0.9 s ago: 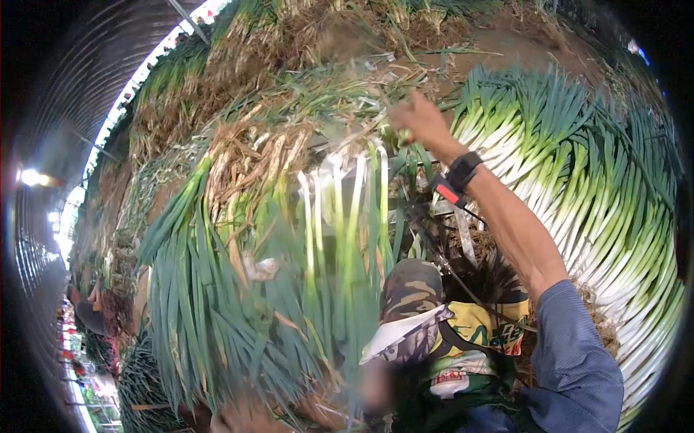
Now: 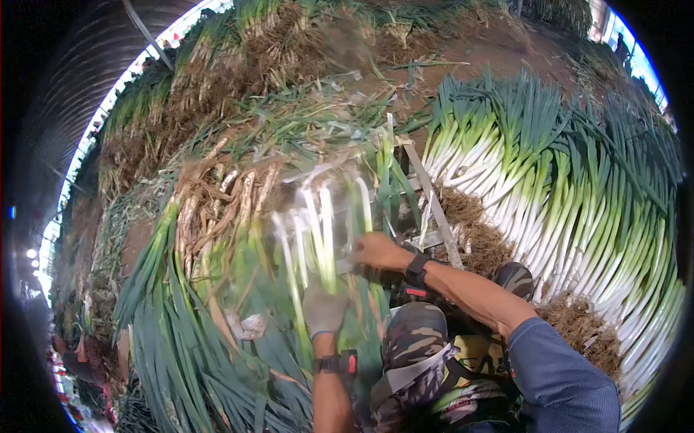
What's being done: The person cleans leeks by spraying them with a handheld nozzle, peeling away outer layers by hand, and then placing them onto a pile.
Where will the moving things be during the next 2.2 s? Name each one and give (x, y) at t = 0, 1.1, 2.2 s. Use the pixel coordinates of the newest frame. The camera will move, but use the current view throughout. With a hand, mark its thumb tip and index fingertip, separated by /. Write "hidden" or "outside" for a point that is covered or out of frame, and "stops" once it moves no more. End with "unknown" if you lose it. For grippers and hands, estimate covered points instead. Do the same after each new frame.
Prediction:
bunch of peeled white leeks: (327, 276) (351, 264) (350, 266)
pair of thin peeled leeks: (299, 294) (299, 294) (312, 272)
left hand: (339, 288)/(324, 274) (354, 275)/(341, 261) (327, 270)/(315, 255)
right hand: (350, 260)/(359, 250) (337, 245)/(336, 244) (328, 249)/(333, 257)

